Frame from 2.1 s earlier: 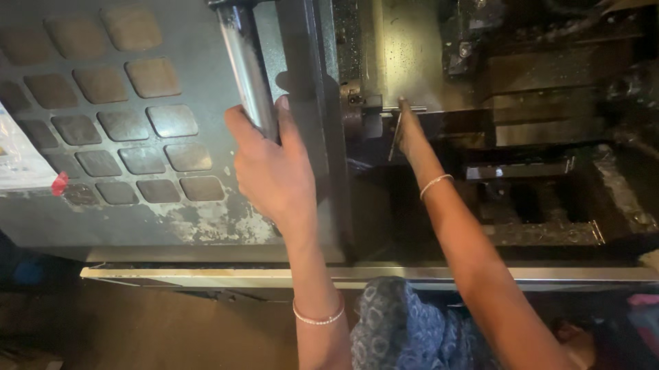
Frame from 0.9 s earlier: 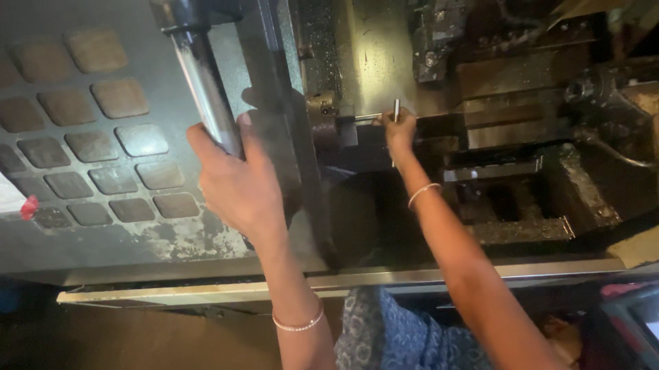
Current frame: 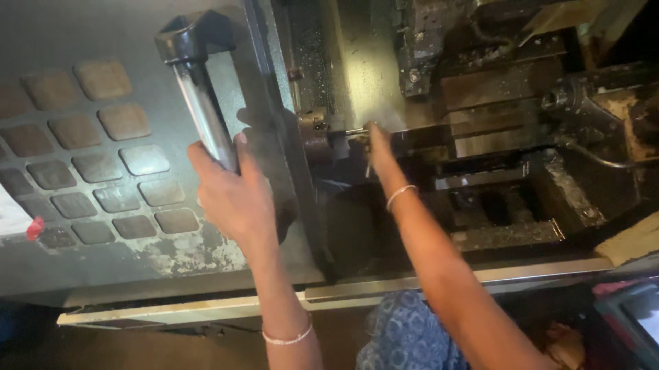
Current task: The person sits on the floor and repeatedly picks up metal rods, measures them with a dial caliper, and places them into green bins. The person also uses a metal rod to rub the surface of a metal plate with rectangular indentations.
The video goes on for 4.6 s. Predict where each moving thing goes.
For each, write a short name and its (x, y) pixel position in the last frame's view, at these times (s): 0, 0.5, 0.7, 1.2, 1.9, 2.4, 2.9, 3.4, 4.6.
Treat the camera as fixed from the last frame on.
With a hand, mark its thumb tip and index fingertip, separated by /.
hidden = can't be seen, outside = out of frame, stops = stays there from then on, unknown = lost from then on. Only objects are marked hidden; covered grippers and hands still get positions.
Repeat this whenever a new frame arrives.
grey sliding machine door with handle: (144, 159) (140, 160) (139, 169) (176, 237) (326, 183) (477, 140) (529, 125) (547, 130) (582, 149)
machined steel rod: (369, 156) (371, 148) (365, 178) (442, 260) (506, 319) outside outside outside outside
left hand: (241, 137)/(209, 147) (242, 138)/(209, 144) (256, 166)/(234, 157) (266, 221)/(260, 208) (516, 195)/(486, 189) outside outside outside outside
right hand: (364, 116)/(363, 122) (362, 114)/(364, 120) (368, 138)/(368, 150) (444, 226)/(443, 230) (518, 281)/(517, 284) outside outside outside outside

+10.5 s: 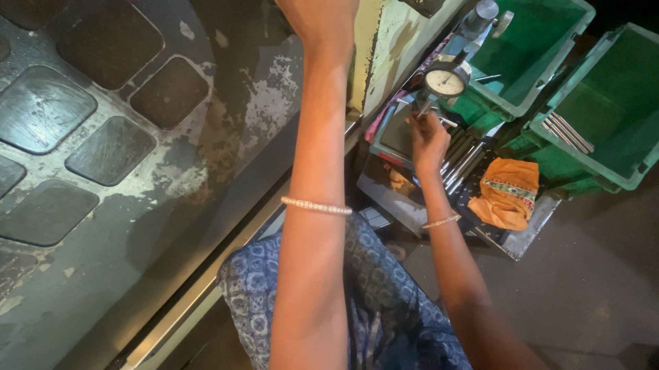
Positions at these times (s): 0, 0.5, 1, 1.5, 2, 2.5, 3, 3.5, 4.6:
grey sliding machine door with handle: hidden hidden (95, 74) (71, 81) stops
machined steel rod: (421, 111) (442, 122) (418, 126) (435, 195) (393, 227) (389, 249) (395, 245) (399, 257) (423, 234)
small dark metal snap gauge: hidden hidden hidden hidden (385, 245) (378, 254) (388, 257) hidden (342, 238)
flat square gauge plate: hidden hidden hidden hidden hidden hidden (401, 239) (398, 248) (388, 246)
right hand: (409, 118)/(414, 115) (435, 119)/(444, 107) (429, 122)/(434, 107) (431, 188)/(448, 174) (393, 243)/(400, 240) (404, 259)/(409, 243) (412, 261)/(408, 263) (403, 284)/(399, 252) (407, 250)/(402, 248)

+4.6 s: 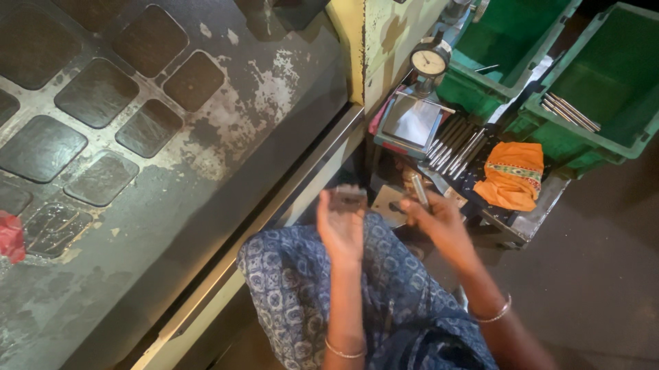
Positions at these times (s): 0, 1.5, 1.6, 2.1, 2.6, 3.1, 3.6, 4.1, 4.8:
machined steel rod: (420, 191) (396, 203) (399, 207) (393, 201) (391, 199) (435, 84) (432, 89) hidden hidden
small dark metal snap gauge: (348, 199) (383, 231) (387, 230) (376, 214) hidden hidden hidden hidden hidden
left hand: (322, 199)/(335, 194) (385, 201)/(394, 209) (384, 201)/(393, 199) (357, 198)/(375, 197) (342, 194)/(371, 177) (372, 182)/(374, 174) (387, 179)/(389, 175) (398, 180)/(399, 174) (446, 156)/(448, 162)
right hand: (406, 206)/(403, 207) (405, 219)/(402, 212) (399, 222)/(398, 212) (390, 213)/(396, 207) (394, 217)/(399, 206) (433, 87)/(442, 86) (428, 98)/(431, 82) (457, 45)/(461, 59) (469, 127)/(483, 144)

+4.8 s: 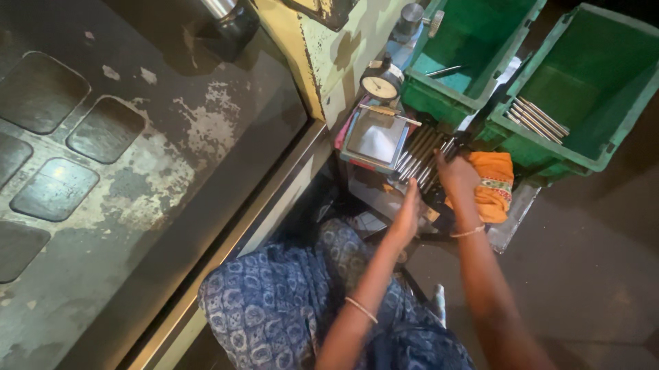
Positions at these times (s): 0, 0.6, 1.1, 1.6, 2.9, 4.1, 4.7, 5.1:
long steel rod: (438, 166) (421, 194) (405, 247) (383, 317) (359, 321) (364, 344) (364, 338) (362, 350)
left hand: (411, 179)/(417, 180) (420, 212)/(404, 187) (410, 265)/(405, 243) (323, 296)/(335, 298) (314, 306)/(316, 298) (320, 324)/(320, 297) (321, 334)/(321, 326) (294, 326)/(304, 330)
right hand: (435, 147)/(450, 163) (433, 173)/(425, 184) (425, 234)/(405, 231) (372, 314)/(354, 322) (354, 330)/(331, 339) (356, 352)/(330, 339) (366, 332)/(336, 344) (342, 367)/(315, 359)

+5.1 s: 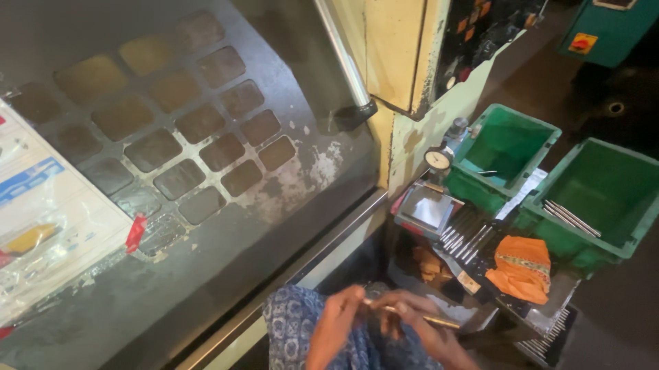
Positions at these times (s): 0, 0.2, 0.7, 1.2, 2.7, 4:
long steel rod: (412, 312) (392, 295) (302, 200) (258, 148) (265, 155) (265, 155)
left hand: (360, 293)/(365, 304) (328, 264)/(336, 279) (204, 167)/(184, 153) (228, 150)/(186, 128) (227, 152)/(188, 132) (206, 170)/(177, 140)
right hand: (400, 306)/(377, 307) (378, 295)/(361, 285) (285, 198)/(276, 179) (244, 146)/(237, 128) (253, 149)/(244, 135) (254, 150)/(244, 136)

